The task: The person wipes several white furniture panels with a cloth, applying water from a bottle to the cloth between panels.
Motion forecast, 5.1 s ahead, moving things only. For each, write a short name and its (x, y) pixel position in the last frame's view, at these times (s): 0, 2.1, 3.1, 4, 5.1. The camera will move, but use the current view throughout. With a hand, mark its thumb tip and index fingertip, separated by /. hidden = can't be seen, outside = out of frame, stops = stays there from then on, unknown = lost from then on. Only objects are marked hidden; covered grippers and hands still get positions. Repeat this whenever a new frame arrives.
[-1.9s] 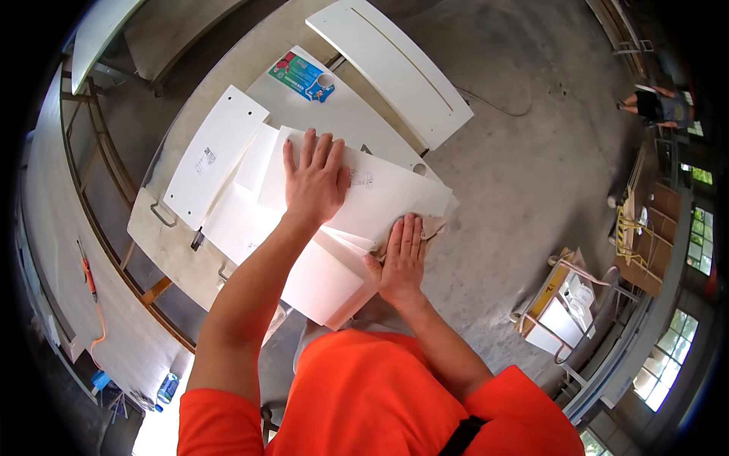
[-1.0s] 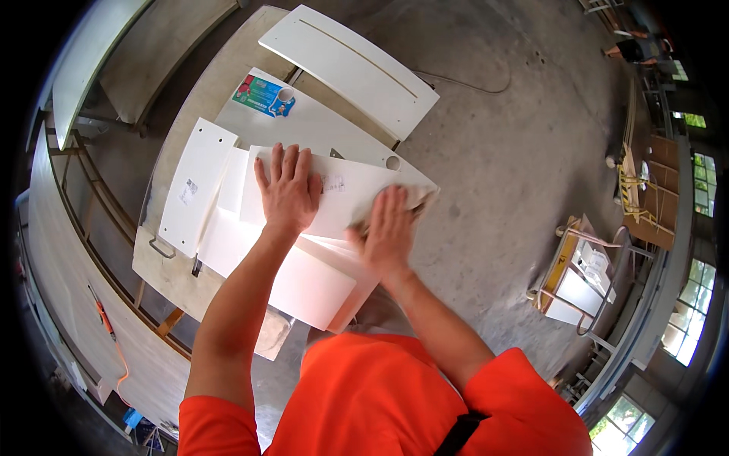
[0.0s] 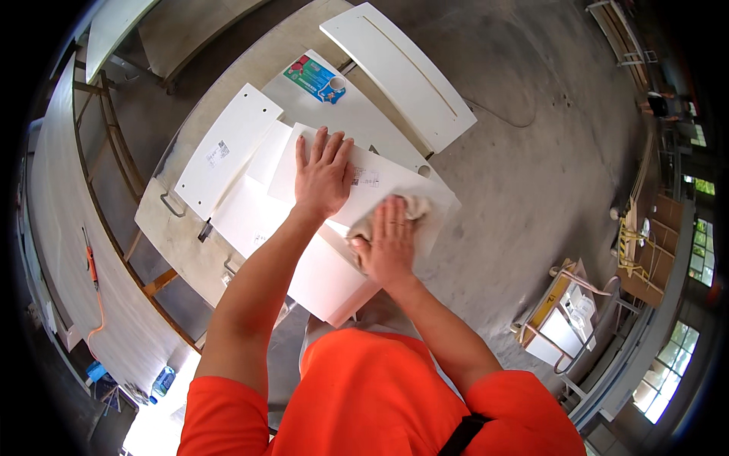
beige wiping cloth: (390, 219) (334, 163) (346, 152) (383, 163) (377, 142)
white panel with torn label: (359, 188) (353, 203) (342, 220) stops
left hand: (348, 164)/(348, 139) (309, 161)/(298, 141) (380, 238)/(334, 193) (382, 241)/(342, 189) (383, 239)/(343, 186)
right hand: (354, 238)/(381, 203) (322, 140)/(334, 135) (317, 164)/(319, 119) (387, 189)/(365, 168) (377, 150)/(367, 122)

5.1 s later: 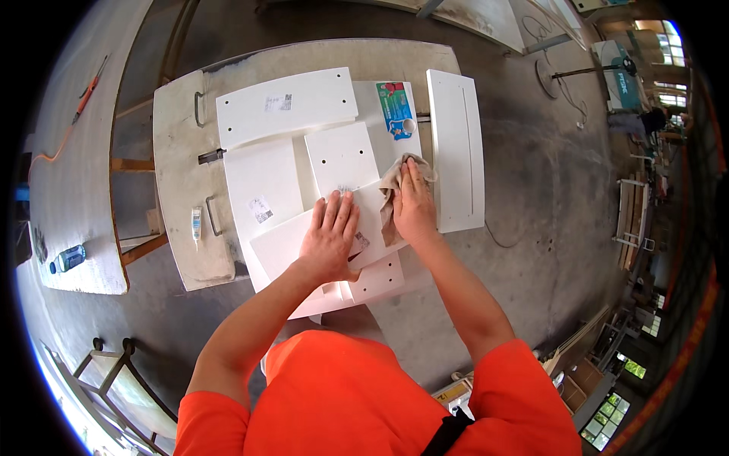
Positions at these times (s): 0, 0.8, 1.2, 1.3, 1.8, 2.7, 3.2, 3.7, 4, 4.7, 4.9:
beige wiping cloth: (401, 192) (382, 205) (388, 211) (409, 228) (375, 198) (319, 234) (328, 212) (319, 249) (326, 250) (446, 276) (479, 234)
white panel with torn label: (333, 237) (341, 211) (341, 210) (340, 213) (341, 213) (353, 214) (355, 211) (351, 214) (358, 210) (400, 271) (449, 217)
left hand: (355, 273)/(352, 208) (308, 187)/(268, 168) (308, 188)/(268, 168) (307, 188)/(267, 168) (310, 188)/(275, 169) (304, 193)/(269, 187) (304, 194)/(268, 187) (302, 196)/(267, 188) (308, 193)/(273, 183) (355, 203)/(348, 208) (259, 234)/(246, 232)
right hand: (397, 198)/(405, 171) (372, 205)/(368, 192) (378, 213)/(371, 202) (399, 225)/(393, 217) (359, 197)/(352, 184) (313, 249)/(325, 225) (310, 227)/(340, 205) (303, 256)/(330, 233) (319, 257)/(323, 241) (447, 267)/(454, 265) (485, 221)/(483, 223)

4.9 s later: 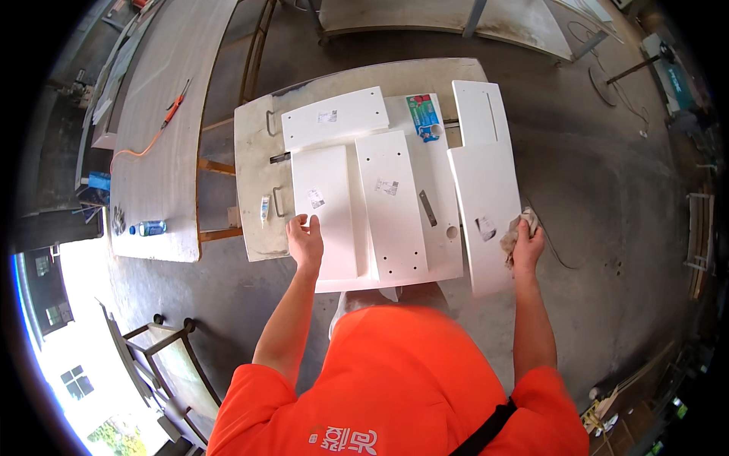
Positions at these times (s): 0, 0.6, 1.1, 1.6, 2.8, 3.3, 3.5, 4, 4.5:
beige wiping cloth: (518, 234) (408, 191) (326, 158) (299, 164) (293, 214) (318, 275) (361, 270) (453, 240) (536, 189)
white panel with torn label: (487, 217) (490, 169) stops
plain white panel with label: (325, 207) (324, 221) (330, 225) (334, 226) (331, 218) (326, 214) (322, 221) (412, 207) (508, 168)
left hand: (314, 219)/(305, 218) (315, 255)/(300, 255) (326, 259)/(303, 246) (329, 260)/(306, 247) (296, 269)/(321, 270) (296, 260)/(318, 269) (303, 261)/(311, 274) (383, 272)/(380, 277) (354, 272)/(352, 272)
right hand: (522, 219)/(523, 224) (404, 183)/(413, 189) (317, 203)/(326, 172) (301, 194)/(307, 164) (305, 226)/(297, 211) (330, 284)/(325, 274) (366, 282)/(368, 278) (442, 238)/(444, 241) (533, 185)/(538, 189)

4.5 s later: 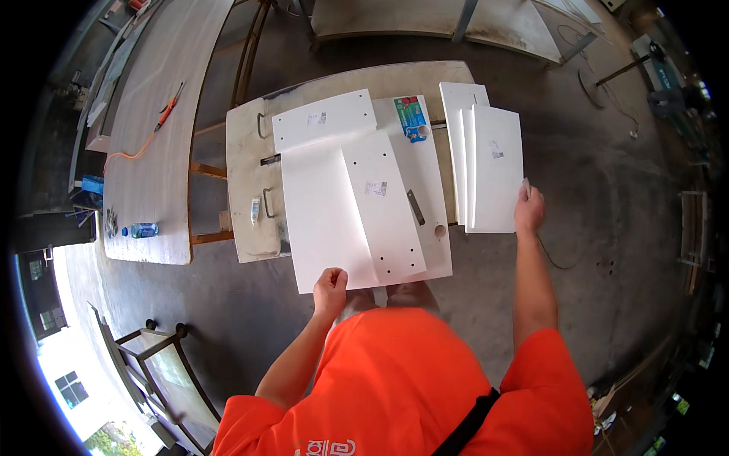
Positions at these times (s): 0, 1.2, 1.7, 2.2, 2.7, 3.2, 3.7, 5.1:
beige wiping cloth: (525, 188) (403, 237) (459, 224) (431, 223) (429, 237) (329, 209) (264, 155) (248, 178)
narrow white panel with corner holes: (383, 205) (200, 219) (181, 214) (167, 209) stops
narrow white panel with corner holes: (325, 120) (325, 120) (325, 120) (324, 118) (313, 111) (174, 163) (167, 155) (169, 151)
flat metal scraper blade: (416, 206) (416, 206) (447, 215) (419, 213) (422, 220) (319, 190) (264, 147) (250, 153)
blue plastic water bottle: (141, 230) (141, 230) (141, 230) (141, 230) (141, 230) (141, 230) (141, 230) (202, 196)
left hand: (344, 272)/(342, 272) (198, 246)/(211, 260) (172, 232)/(184, 244) (309, 145)/(293, 100) (302, 157)/(287, 111) (196, 178)/(170, 182) (195, 162)/(174, 167) (235, 209)/(235, 187)
right hand: (521, 185)/(527, 188) (401, 225)/(408, 228) (452, 219)/(469, 215) (422, 217)/(432, 218) (425, 232)/(432, 231) (322, 198)/(326, 197) (257, 155)/(270, 151) (253, 164)/(255, 177)

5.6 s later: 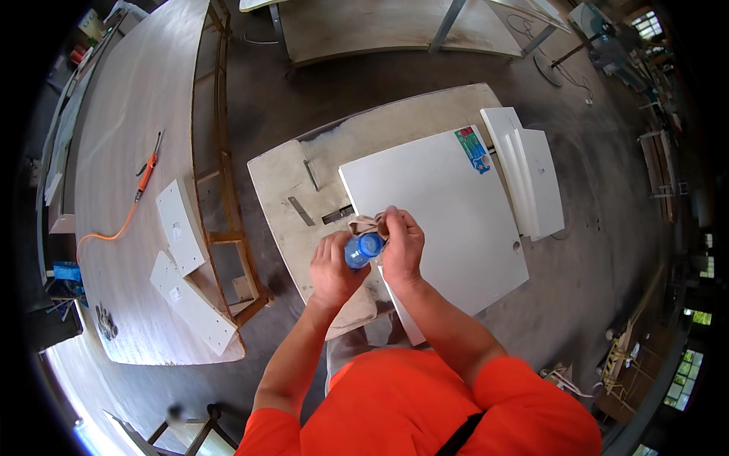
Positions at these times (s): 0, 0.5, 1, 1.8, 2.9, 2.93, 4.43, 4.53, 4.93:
beige wiping cloth: (369, 225) (369, 199) (355, 160) (377, 226) (385, 207) (394, 222) (389, 193) (395, 190) (409, 160)
blue plastic water bottle: (360, 251) (163, 329) (161, 338) stops
left hand: (361, 256)/(347, 231) (164, 321)/(149, 334) (156, 328)/(153, 350) (434, 318)/(436, 304) (439, 309)/(435, 283) (439, 310)/(435, 285) (433, 285)/(427, 266) stops
right hand: (393, 209)/(383, 224) (351, 239)/(364, 196) (343, 214)/(354, 169) (369, 263)/(372, 224) (375, 253)/(384, 211) (380, 256)/(389, 214) (370, 191)/(384, 153) (378, 187)/(395, 151) (391, 158)/(414, 130)

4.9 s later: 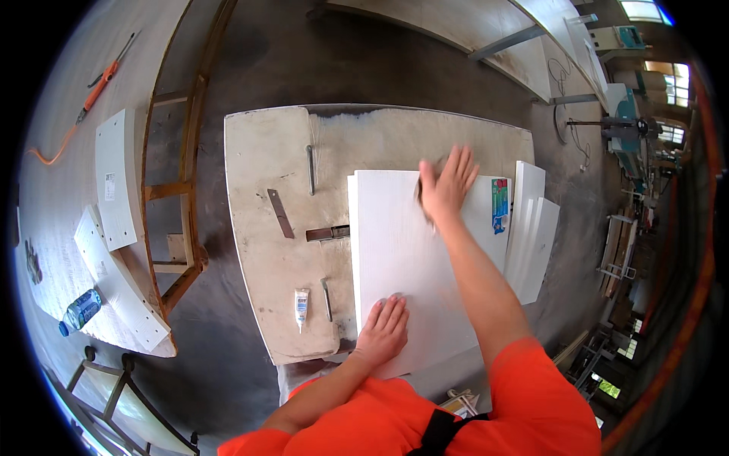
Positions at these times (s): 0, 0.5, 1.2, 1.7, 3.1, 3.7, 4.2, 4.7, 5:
beige wiping cloth: (431, 188) (383, 206) (411, 203) (408, 192) (353, 182) (372, 257) (327, 204) (341, 245) (380, 303)
left hand: (403, 329)/(404, 311) (396, 331)/(398, 313) (436, 237)/(429, 204) (435, 245)/(419, 200) (397, 226)/(363, 183) (407, 274)/(367, 236) (382, 235)/(330, 205) (381, 258)/(348, 235) (385, 268)/(354, 241)
right hand: (412, 177)/(450, 154) (413, 192)/(448, 173) (452, 257)/(475, 236) (448, 262)/(469, 240) (443, 263)/(468, 238) unknown

